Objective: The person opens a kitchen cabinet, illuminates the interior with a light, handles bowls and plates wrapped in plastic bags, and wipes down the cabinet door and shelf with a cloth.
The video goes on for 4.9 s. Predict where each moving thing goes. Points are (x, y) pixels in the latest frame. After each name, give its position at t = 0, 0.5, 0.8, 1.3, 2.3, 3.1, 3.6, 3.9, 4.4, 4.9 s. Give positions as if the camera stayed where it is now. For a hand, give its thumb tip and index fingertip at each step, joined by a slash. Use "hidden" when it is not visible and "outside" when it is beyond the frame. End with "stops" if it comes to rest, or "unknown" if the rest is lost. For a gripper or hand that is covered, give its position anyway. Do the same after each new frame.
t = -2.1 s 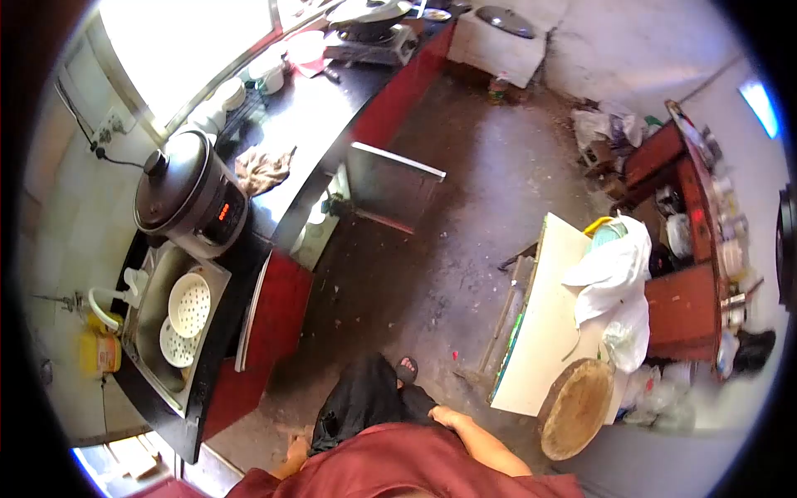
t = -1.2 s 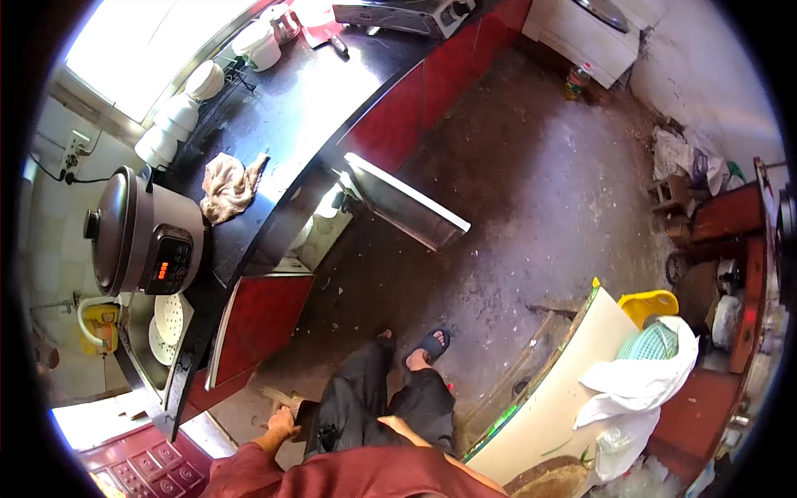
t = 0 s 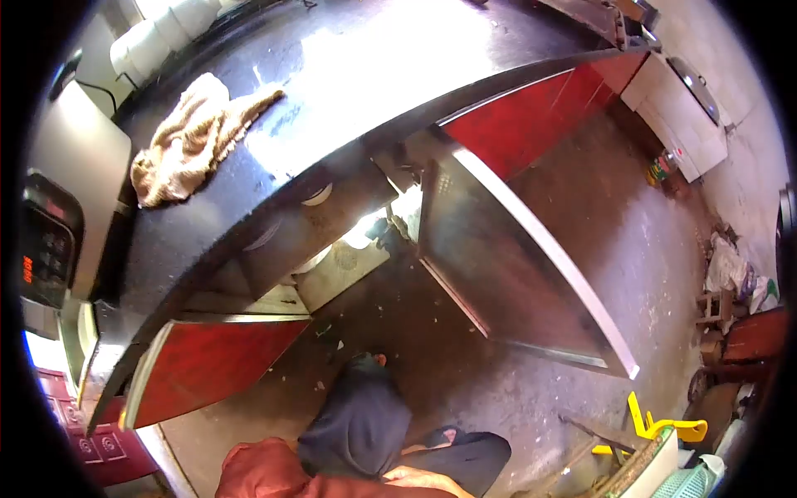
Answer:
white plastic rice paddle: hidden hidden hidden hidden hidden (366, 281) (245, 352) (105, 378) (83, 358) hidden
left hand: (323, 431)/(321, 425) (335, 403)/(332, 401) (329, 407)/(327, 406) (326, 407)/(325, 410) (356, 251)/(352, 249) (352, 279)/(354, 280) (246, 408)/(254, 395) (110, 428)/(117, 417) (227, 397)/(242, 410) (321, 282)/(306, 271)
right hand: (378, 467)/(375, 465) (379, 440)/(378, 440) (389, 429)/(388, 423) (375, 394)/(373, 386) (385, 358)/(385, 357) (384, 329)/(382, 325) (260, 413)/(265, 414) (219, 445)/(213, 436) (275, 397)/(284, 400) (369, 338)/(372, 343)

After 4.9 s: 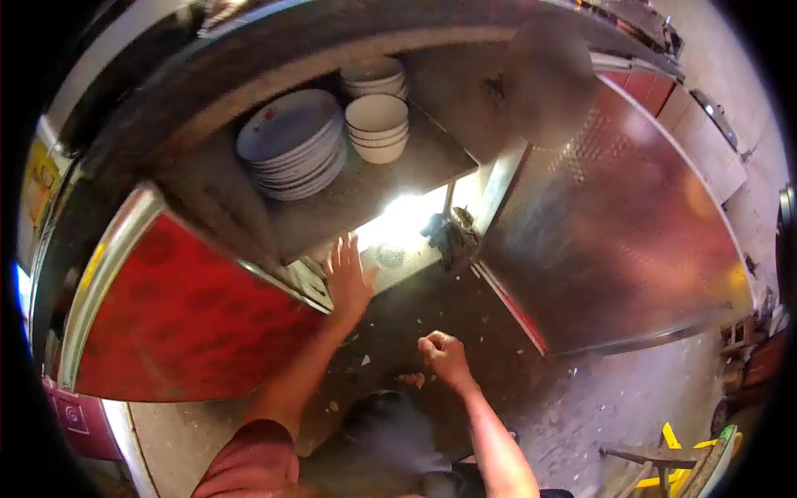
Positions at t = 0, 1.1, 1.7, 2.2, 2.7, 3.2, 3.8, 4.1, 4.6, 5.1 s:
wire skimmer strainer: hidden hidden (416, 272) (62, 268) hidden hidden hidden hidden hidden hidden
black headlamp: (442, 233) (442, 233) (442, 233) (442, 233) (442, 233) (442, 233) (442, 233) (437, 239) (435, 242) (423, 227)
left hand: (369, 264)/(353, 247) (374, 244)/(378, 238) (370, 327)/(377, 328) outside/(241, 485) unknown
right hand: (422, 340)/(424, 349) (424, 316)/(422, 321) (425, 348)/(442, 317) unknown

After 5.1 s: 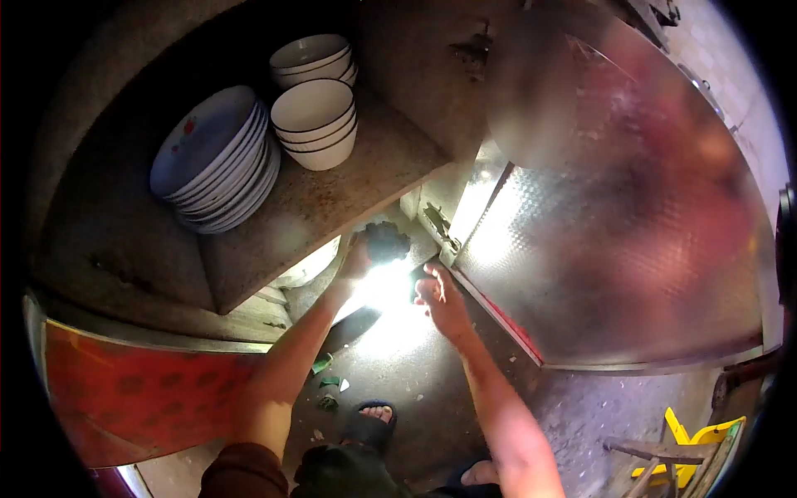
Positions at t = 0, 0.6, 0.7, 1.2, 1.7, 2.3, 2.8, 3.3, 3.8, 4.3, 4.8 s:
black headlamp: (386, 244) (424, 239) (425, 239) (425, 242) (413, 246) stops
left hand: (400, 271)/(400, 239) (411, 254)/(413, 217) (414, 256)/(415, 217) (413, 259)/(404, 225) (409, 277)/(398, 256) (355, 288)/(349, 260) (305, 253)/(293, 237) (277, 271)/(267, 269) (280, 265)/(275, 266) (279, 259)/(275, 259) (277, 271)/(275, 262)
right hand: (420, 288)/(427, 271) (424, 282)/(437, 255) (423, 281)/(436, 253) (418, 279)/(429, 254) (416, 276)/(433, 250) (402, 294)/(404, 278) (367, 308)/(364, 301) (321, 241)/(330, 232) (307, 236)/(315, 227) (310, 252)/(330, 244) (323, 274)/(321, 264)

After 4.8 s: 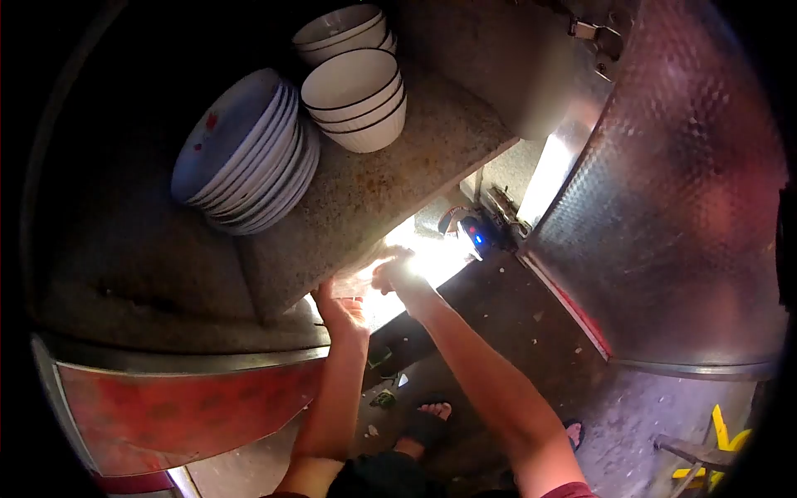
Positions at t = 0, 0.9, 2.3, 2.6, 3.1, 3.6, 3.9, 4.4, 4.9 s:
left hand: (327, 269)/(325, 257) (352, 284)/(327, 271) unknown
right hand: (379, 268)/(377, 258) (396, 250)/(413, 218) unknown

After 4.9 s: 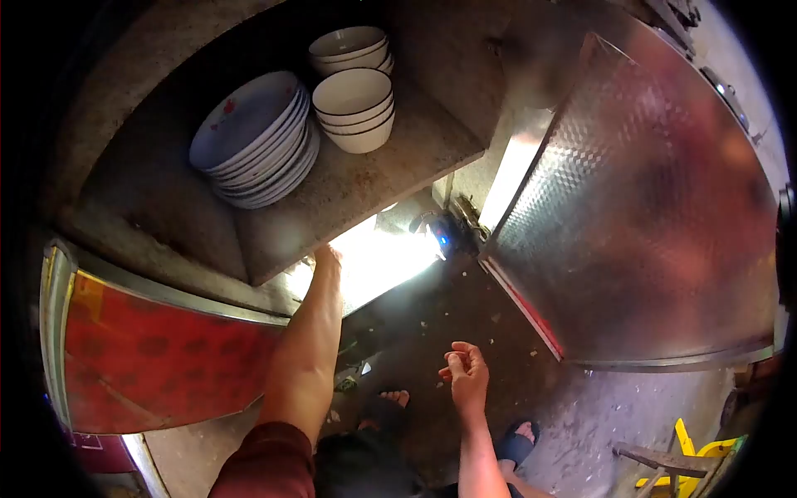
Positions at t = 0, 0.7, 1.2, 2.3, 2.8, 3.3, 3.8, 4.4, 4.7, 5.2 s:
bagged stack of white plates: (352, 237) (344, 255) (360, 291) hidden hidden hidden hidden hidden hidden hidden
left hand: (317, 224)/(331, 219) (337, 264)/(344, 256) (348, 330)/(351, 315) unknown
right hand: (455, 356)/(455, 347) (411, 311)/(423, 298) (396, 301)/(408, 288) unknown

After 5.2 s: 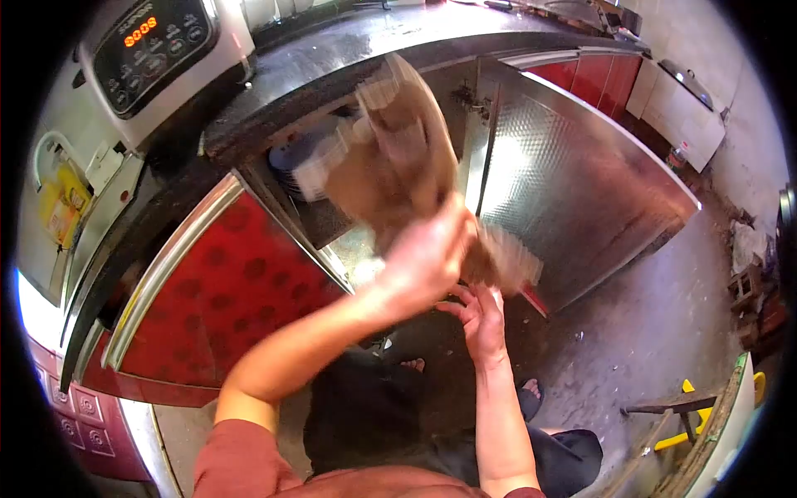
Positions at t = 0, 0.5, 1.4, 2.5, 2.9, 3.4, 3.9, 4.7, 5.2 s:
beige cleaning cloth: (405, 168) (400, 243) (374, 262) (365, 257) (384, 307) (444, 315) (397, 323) (378, 241) (364, 238)
white plastic ladle: hidden hidden hidden (392, 239) (393, 245) (290, 256) hidden hidden hidden
left hand: (471, 229)/(467, 223) (397, 243)/(397, 225) (377, 257)/(373, 258) (381, 260)/(372, 260) (382, 278)/(383, 275) (287, 349)/(292, 321) (75, 296)/(97, 260) (371, 234)/(366, 226) (382, 235)/(380, 222)
right hand: (479, 282)/(465, 268) (409, 254)/(411, 250) (391, 278)/(386, 258) (397, 261)/(394, 261) (387, 304)/(380, 296) (444, 298)/(439, 307) (370, 326)/(377, 332) (394, 267)/(402, 248) (414, 283)/(411, 276)

